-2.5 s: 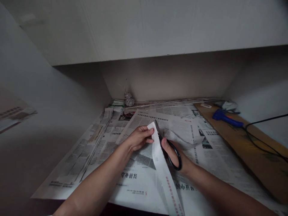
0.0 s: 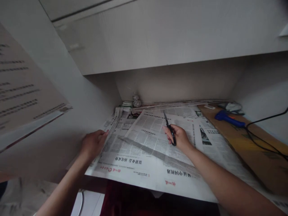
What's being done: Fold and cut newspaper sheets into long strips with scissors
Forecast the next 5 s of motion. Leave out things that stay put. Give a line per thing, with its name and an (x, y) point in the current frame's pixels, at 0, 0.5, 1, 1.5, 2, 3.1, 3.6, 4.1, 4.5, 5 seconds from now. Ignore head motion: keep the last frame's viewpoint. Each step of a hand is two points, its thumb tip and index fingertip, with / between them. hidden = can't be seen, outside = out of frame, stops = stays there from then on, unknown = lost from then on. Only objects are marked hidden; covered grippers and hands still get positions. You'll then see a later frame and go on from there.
black-handled scissors: (170, 128) (172, 127) (197, 143) (171, 160) (199, 170) (180, 176) (181, 167) (196, 174) (189, 163) (168, 138)
newspaper sheet: (158, 136) (161, 135) (162, 134) (160, 134) (161, 134) (160, 135) (159, 135) (164, 131) (161, 119) (152, 111)
left hand: (108, 133)/(108, 137) (142, 144)/(144, 144) (145, 147)/(155, 145) (161, 171)/(162, 151) (131, 148)/(129, 136) (152, 157)/(149, 146) (159, 162)/(157, 149) (168, 146)/(165, 137) (153, 126)/(148, 112) (147, 115)/(140, 107)
right hand: (162, 127)/(168, 133) (165, 129)/(174, 132) (192, 147)/(202, 150) (179, 164)/(178, 162) (201, 175)/(200, 170) (187, 185)/(184, 180) (189, 171)/(188, 171) (190, 174)/(192, 174) (183, 164)/(185, 172) (162, 136)/(166, 144)

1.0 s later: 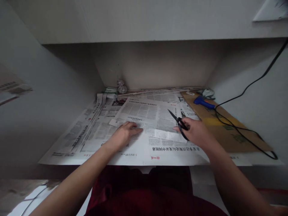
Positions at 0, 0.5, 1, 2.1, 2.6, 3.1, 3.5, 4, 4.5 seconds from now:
black-handled scissors: (179, 123) (156, 140) (179, 144) (164, 151) (165, 144) (176, 147) (171, 139) (154, 120) (159, 121)
newspaper sheet: (148, 117) (146, 117) (148, 118) (146, 117) (145, 117) (150, 114) (148, 102) (138, 94) (142, 95)
left hand: (132, 132)/(142, 129) (147, 150)/(148, 133) (117, 133)/(115, 123) (138, 138)/(136, 129) (145, 142)/(144, 132) (154, 128)/(151, 120) (140, 109)/(134, 97) (133, 100)/(126, 91) (140, 106)/(125, 91)
right hand: (174, 126)/(182, 128) (163, 141)/(162, 140) (180, 148)/(179, 145) (169, 157)/(166, 153) (171, 146)/(170, 146) (171, 148)/(173, 148) (166, 140)/(167, 147) (148, 119)/(152, 126) (152, 121)/(156, 127)

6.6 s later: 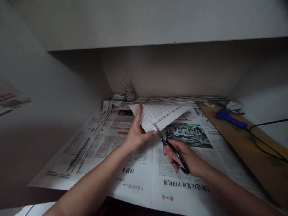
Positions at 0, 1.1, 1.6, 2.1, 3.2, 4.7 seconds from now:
newspaper sheet: (160, 115) (164, 120) (167, 118) (167, 119) (163, 116) (171, 117)
newspaper strip with black text: hidden hidden hidden hidden (155, 137) (162, 144)
left hand: (158, 132)/(141, 104) (155, 130)/(145, 104) (157, 132)/(145, 105) (161, 136)/(150, 108) (151, 125)/(144, 106) (160, 135)/(150, 108)
right hand: (159, 147)/(169, 154) (159, 148)/(168, 155) (159, 147)/(170, 154) (160, 144)/(166, 152) (163, 142)/(167, 156) (163, 147)/(168, 156)

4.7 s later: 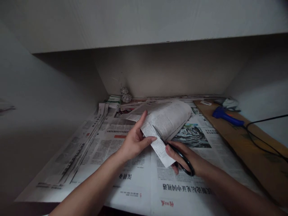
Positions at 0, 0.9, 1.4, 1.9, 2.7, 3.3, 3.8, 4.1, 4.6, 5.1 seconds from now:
left hand: (157, 138)/(146, 110) (153, 133)/(148, 115) (153, 133)/(148, 114) (153, 133)/(146, 114) (154, 133)/(148, 115) (153, 132)/(147, 115) (151, 131)/(145, 113) (153, 133)/(146, 113) (148, 127)/(142, 111) (154, 133)/(146, 112)

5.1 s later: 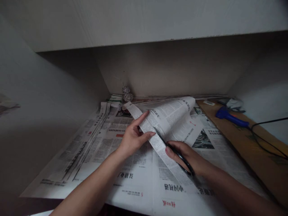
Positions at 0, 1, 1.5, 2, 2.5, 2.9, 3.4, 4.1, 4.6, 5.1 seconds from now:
newspaper sheet: (171, 117) (165, 106) (164, 107) (163, 104) (163, 107) (164, 111) (163, 107) (162, 109) (162, 113) (163, 117)
newspaper strip with black text: (160, 148) (160, 148) (160, 147) (161, 151) (161, 150) (162, 156) (164, 157) (165, 160) (170, 165) (169, 167)
left hand: (156, 133)/(148, 112) (156, 134)/(149, 112) (155, 133)/(148, 111) (154, 132)/(148, 111) (155, 133)/(147, 111) (151, 128)/(143, 108) (153, 132)/(146, 110) (154, 131)/(146, 109) (158, 135)/(151, 113) (154, 131)/(148, 111)

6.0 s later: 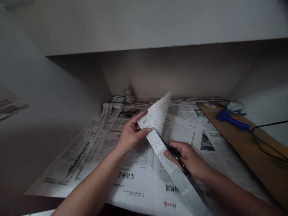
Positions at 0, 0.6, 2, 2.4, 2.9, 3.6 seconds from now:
newspaper sheet: (166, 121) (169, 123) (173, 127) stops
newspaper strip with black text: (171, 169) (172, 170) (174, 174) (174, 174) (174, 171) (173, 172)
left hand: (154, 131)/(148, 113) (156, 134)/(152, 115) (158, 137)/(156, 118) (158, 137)/(152, 118) (159, 135)/(152, 120) (159, 134)/(156, 127)

